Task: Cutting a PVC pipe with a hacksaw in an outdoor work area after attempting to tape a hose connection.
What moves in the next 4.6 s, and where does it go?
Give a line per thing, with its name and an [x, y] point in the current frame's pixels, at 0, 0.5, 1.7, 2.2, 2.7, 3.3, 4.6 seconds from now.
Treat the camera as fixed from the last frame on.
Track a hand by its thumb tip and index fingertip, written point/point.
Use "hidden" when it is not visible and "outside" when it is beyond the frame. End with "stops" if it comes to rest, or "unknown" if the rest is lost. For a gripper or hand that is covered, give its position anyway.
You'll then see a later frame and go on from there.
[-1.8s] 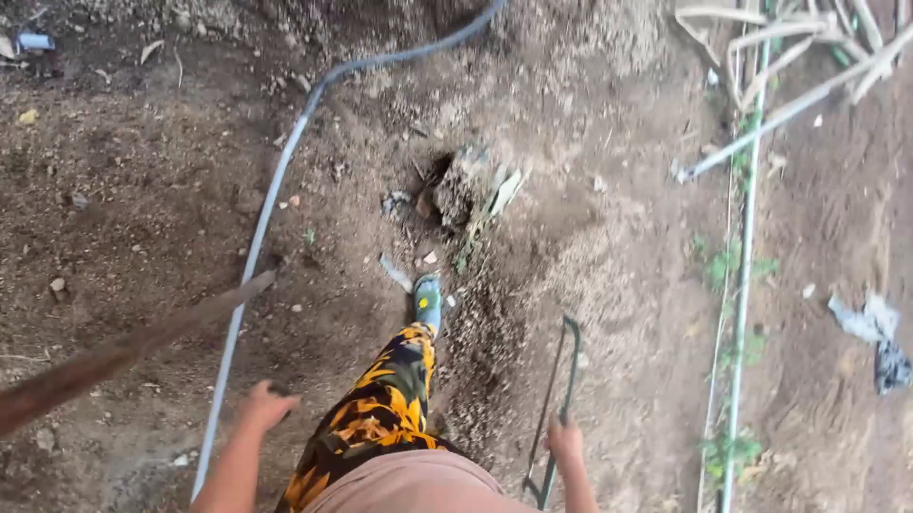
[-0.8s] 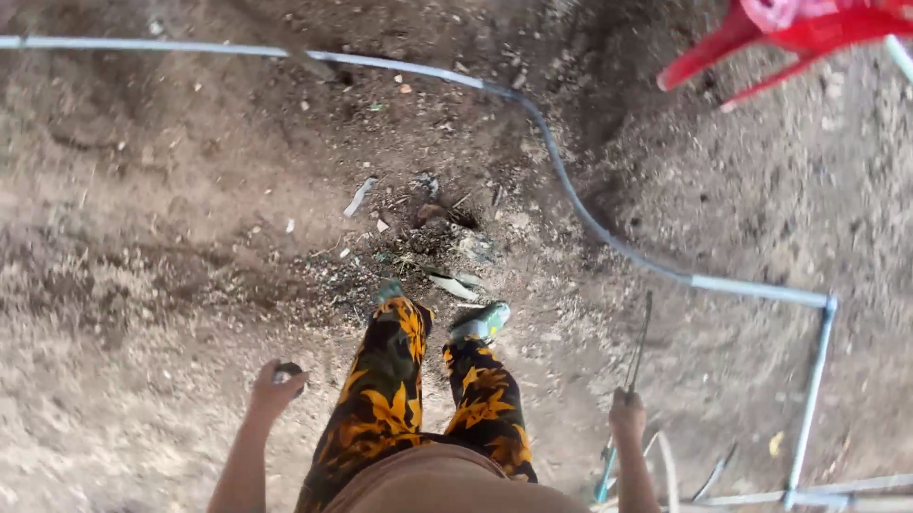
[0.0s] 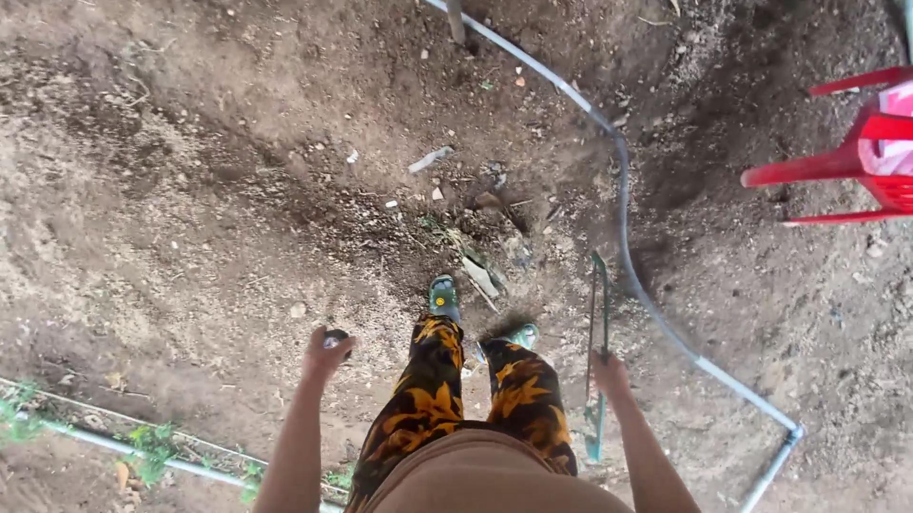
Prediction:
teal hacksaw: [598, 356] [607, 341] [357, 231] [344, 257] stops
roll of black tape: [335, 341] [393, 352] [332, 293] [348, 297] stops
black corrugated hose: [625, 249] [625, 249] [625, 249] [625, 249] [591, 157] [595, 163] [606, 202]
long gray PVC pipe: [514, 51] [514, 51] [514, 51] [514, 51] [497, 40] [506, 57] [520, 89]
left hand: [366, 340]/[332, 329] [415, 353]/[381, 337] [345, 290]/[321, 298] [317, 312]/[308, 311] [394, 194]/[392, 182] [485, 171]/[483, 161] [566, 143]/[572, 137]
right hand: [592, 349]/[593, 362] [595, 340]/[601, 353] [357, 240]/[370, 242] [436, 180]/[431, 187] [581, 117]/[586, 96] [581, 136]/[588, 124] [583, 190]/[591, 175]

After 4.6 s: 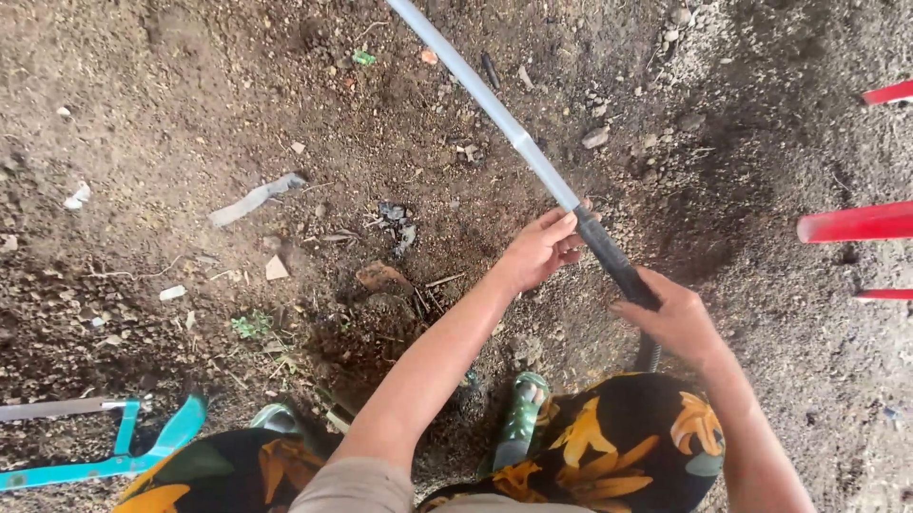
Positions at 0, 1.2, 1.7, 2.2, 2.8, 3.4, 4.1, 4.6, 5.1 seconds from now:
black corrugated hose: [649, 339] [642, 328] [644, 326] [644, 330] [645, 315] stops
long gray PVC pipe: [485, 97] [485, 128] [491, 129] [496, 128] [496, 121] [499, 125] [504, 129] stops
left hand: [578, 216]/[587, 205] [572, 218]/[581, 216] [578, 219]/[580, 207] [583, 222]/[584, 217] stops
right hand: [614, 318]/[625, 284] [595, 277]/[600, 266] [597, 280]/[601, 268] [592, 268]/[602, 270] [619, 228]/[617, 228] [611, 240]/[609, 235] [618, 239]/[612, 234] stops

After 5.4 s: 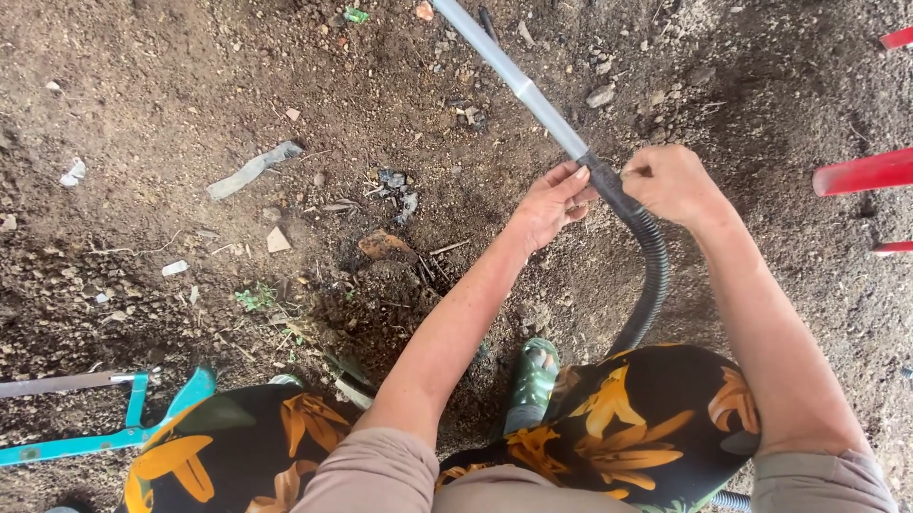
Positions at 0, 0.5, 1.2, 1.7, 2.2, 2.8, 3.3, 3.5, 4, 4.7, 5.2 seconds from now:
black corrugated hose: [656, 262] [663, 258] [653, 257] [651, 255] [650, 256] [655, 266] [650, 249] [657, 253] [651, 275] [662, 283] [680, 255]
long gray PVC pipe: [512, 74] [518, 74] [515, 80] [512, 80] [515, 86] [522, 84] [523, 87] [522, 79] [481, 26] [469, 1] [486, 9]
left hand: [589, 170]/[587, 170] [611, 178]/[602, 173] [606, 176]/[600, 169] [604, 176]/[596, 170] [604, 179]/[596, 172] [608, 177]/[600, 170] [601, 180]/[602, 166] [607, 168]/[599, 161] [602, 164]/[595, 167] [612, 149]/[608, 158] [612, 143]/[605, 149]
right hand: [623, 191]/[622, 182] [634, 184]/[627, 180] [617, 178]/[619, 173] [623, 175]/[620, 174] [615, 179]/[609, 175] [629, 182]/[628, 182] [648, 151]/[641, 149] [626, 159]/[626, 150] [619, 158]/[616, 166] [624, 160]/[627, 162] [656, 144]/[646, 157]

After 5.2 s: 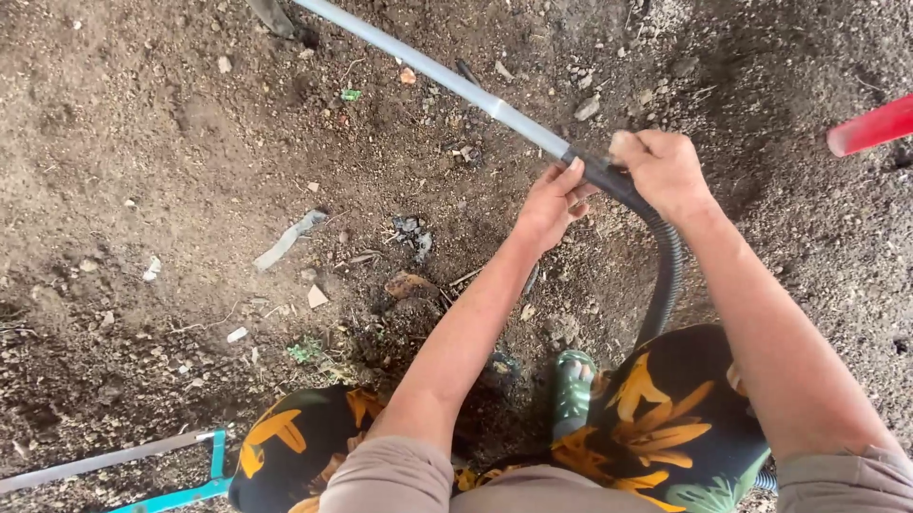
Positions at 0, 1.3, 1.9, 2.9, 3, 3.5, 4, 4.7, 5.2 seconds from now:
long gray PVC pipe: [442, 74] [447, 72] [452, 80] [466, 94] stops
strip of old black tape: hidden [608, 166] [597, 170] [587, 189] [586, 190] [586, 188] stops
left hand: [582, 159]/[580, 164] [585, 164]/[585, 159] [586, 139]/[586, 181] [581, 202]/[582, 207] [582, 205]/[582, 209] [576, 204]/[574, 207] [586, 191]/[579, 199] stops
right hand: [618, 153]/[613, 166] [663, 104]/[669, 151] [619, 162]/[615, 193] [619, 157]/[616, 194] [617, 158]/[614, 193] [622, 153]/[618, 188] [624, 153]/[618, 191] [631, 149]/[625, 194] [628, 153]/[623, 196]

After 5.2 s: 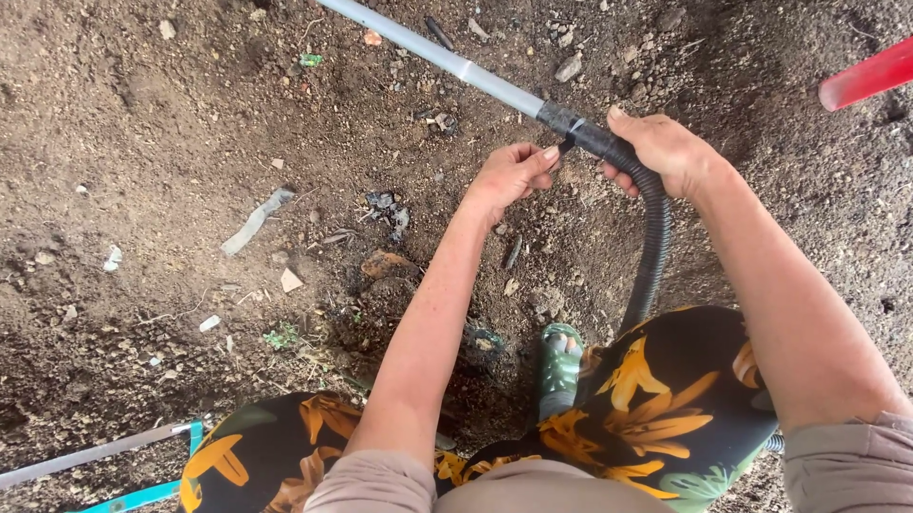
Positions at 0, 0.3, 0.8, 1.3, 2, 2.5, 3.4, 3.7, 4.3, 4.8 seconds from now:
long gray PVC pipe: [435, 54] [436, 55] [440, 58] [437, 56] [423, 53] [413, 45] [420, 55] [422, 56] [429, 63] [432, 56]
left hand: [558, 151]/[551, 162] [554, 137]/[550, 147] [553, 141]/[542, 159] [575, 152]/[550, 145] [571, 146]/[572, 152] [576, 132]/[570, 142] [544, 125]/[530, 134] [580, 123]/[564, 139] [550, 125]/[554, 141] [488, 172]/[495, 183]
right hand: [607, 110]/[604, 158] [604, 112]/[603, 156] [605, 116]/[604, 155] [605, 117]/[603, 157] [607, 118]/[608, 161] [607, 125]/[608, 164] [601, 135]/[601, 169] [603, 135]/[603, 168] [595, 134]/[599, 169] [596, 129]/[596, 171]

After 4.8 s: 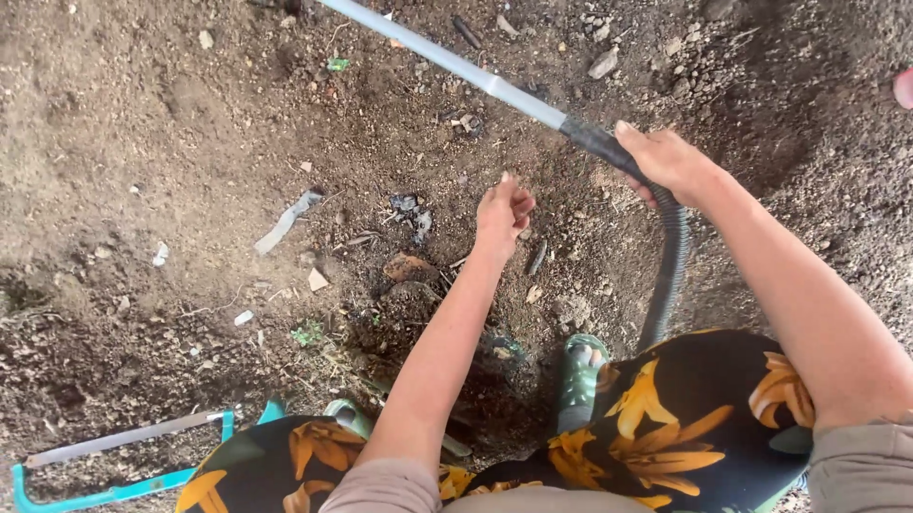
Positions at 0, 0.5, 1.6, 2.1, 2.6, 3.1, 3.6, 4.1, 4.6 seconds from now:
black corrugated hose: [675, 239] [655, 241] [638, 245] [634, 250] [631, 234] [630, 239] [631, 232] [635, 241] [634, 246]
long gray PVC pipe: [449, 60] [438, 58] [463, 79] [462, 79] [469, 84] [477, 89] stops
left hand: [509, 177]/[516, 188] [517, 175]/[528, 174] [543, 171]/[546, 165] [545, 165]/[548, 169] [546, 165]/[549, 171] [554, 168]/[555, 170] [556, 168]/[558, 165] [561, 173]/[560, 155] [568, 175]/[577, 168]
right hand: [622, 134]/[621, 178] [608, 150]/[601, 192] [601, 177]/[599, 206] [595, 179]/[592, 208] [584, 165]/[576, 164] [585, 173]/[581, 174] [595, 148]/[587, 151] [589, 195]/[592, 172] [587, 198]/[586, 173]

